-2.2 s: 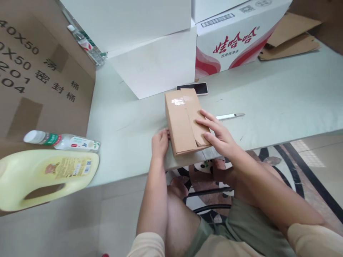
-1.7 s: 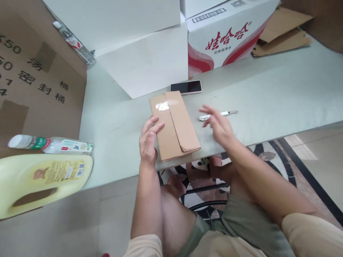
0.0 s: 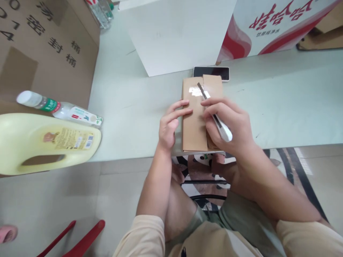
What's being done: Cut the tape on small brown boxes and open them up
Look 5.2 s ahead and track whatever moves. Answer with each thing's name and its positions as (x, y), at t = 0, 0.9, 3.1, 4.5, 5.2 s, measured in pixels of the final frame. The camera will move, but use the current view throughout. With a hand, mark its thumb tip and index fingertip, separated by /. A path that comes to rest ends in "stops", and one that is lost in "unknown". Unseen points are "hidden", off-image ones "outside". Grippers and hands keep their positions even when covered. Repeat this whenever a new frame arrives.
small brown cardboard box: (202, 114) (200, 114) (196, 116) (202, 124) (187, 112)
white utility knife: (214, 114) (215, 114) (253, 102) stops
left hand: (175, 118)/(192, 112) (174, 113)/(189, 113) (168, 116)/(168, 108) unknown
right hand: (207, 120)/(204, 122) (208, 119)/(202, 123) (219, 123)/(215, 113) (261, 109)/(249, 119) (247, 110)/(241, 113)

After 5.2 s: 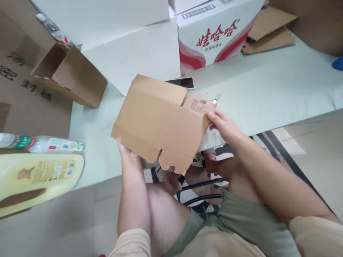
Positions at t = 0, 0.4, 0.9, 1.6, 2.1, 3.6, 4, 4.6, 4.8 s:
small brown cardboard box: (162, 123) (165, 117) (173, 116) (182, 140) (185, 142) outside (270, 29) stops
left hand: (122, 126)/(134, 129) (124, 125)/(137, 120) unknown
right hand: (204, 113)/(204, 116) (204, 108)/(202, 109) (215, 101)/(212, 105) (202, 112)/(198, 112) (207, 108)/(214, 104) outside unknown

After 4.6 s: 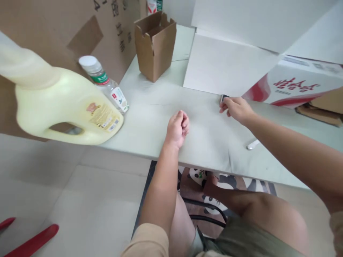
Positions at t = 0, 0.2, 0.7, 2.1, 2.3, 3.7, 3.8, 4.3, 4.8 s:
small brown cardboard box: (155, 46) (155, 46) (155, 53) (216, 130) (221, 132) (227, 138) (227, 138) (227, 139) (217, 130)
left hand: (185, 109)/(184, 119) (180, 121)/(178, 112) (171, 122)/(170, 113) unknown
right hand: (224, 100)/(221, 108) (185, 88)/(185, 90) (153, 59)/(154, 53) (276, 132)/(264, 130) (290, 133)/(264, 137) (285, 150)/(280, 148) (286, 155)/(277, 149) (285, 153)/(280, 144) (273, 151)/(275, 136)

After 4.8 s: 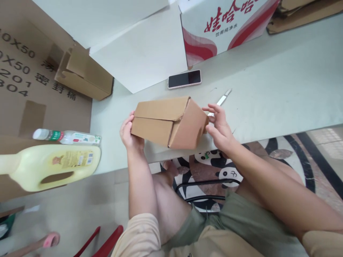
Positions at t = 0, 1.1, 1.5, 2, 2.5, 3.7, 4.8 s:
white utility knife: (221, 101) (221, 101) (221, 101) (221, 101) (221, 101) (206, 115) hidden
small brown cardboard box: (169, 123) (197, 106) (186, 109) (185, 113) (193, 106) (174, 129) (173, 128)
left hand: (131, 122)/(133, 118) (169, 123)/(170, 117) (158, 124)/(170, 121) (158, 120)/(171, 121) (180, 128)/(178, 120) (152, 132)/(161, 119) (155, 135)/(162, 119)
right hand: (205, 126)/(207, 106) (218, 118)/(221, 93) (209, 122)/(207, 98) (209, 121)/(197, 107) (208, 125)/(202, 106) (213, 123)/(212, 116) unknown

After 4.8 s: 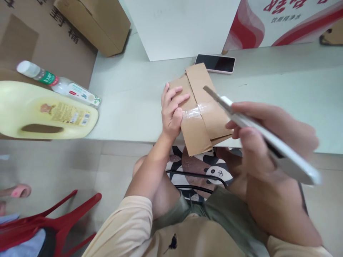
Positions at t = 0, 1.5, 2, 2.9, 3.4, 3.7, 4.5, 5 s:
white utility knife: hidden (223, 144) (237, 147) (284, 137) (249, 108) (242, 108) (243, 102) (243, 102)
small brown cardboard box: (200, 109) (198, 108) (198, 108) (200, 110) (200, 109) (200, 109) (197, 108) (185, 101)

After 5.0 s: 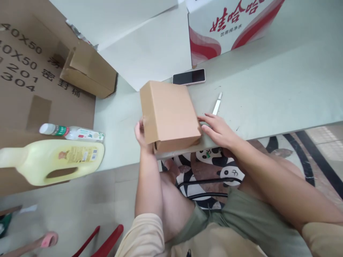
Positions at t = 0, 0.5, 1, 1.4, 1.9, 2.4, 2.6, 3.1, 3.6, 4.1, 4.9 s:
small brown cardboard box: (170, 117) (182, 114) (184, 113) (182, 113) (180, 112) (180, 111) (180, 111) (181, 110) (185, 103) (178, 105) (188, 102)
right hand: (200, 126)/(195, 119) (202, 126)/(199, 109) (206, 119)/(205, 104) (199, 127)/(197, 114) (200, 128)/(197, 107) (200, 127)/(197, 107) (200, 127)/(197, 107) (201, 125)/(197, 107) (209, 120)/(202, 101) (203, 127)/(199, 104) (200, 139)/(199, 109)

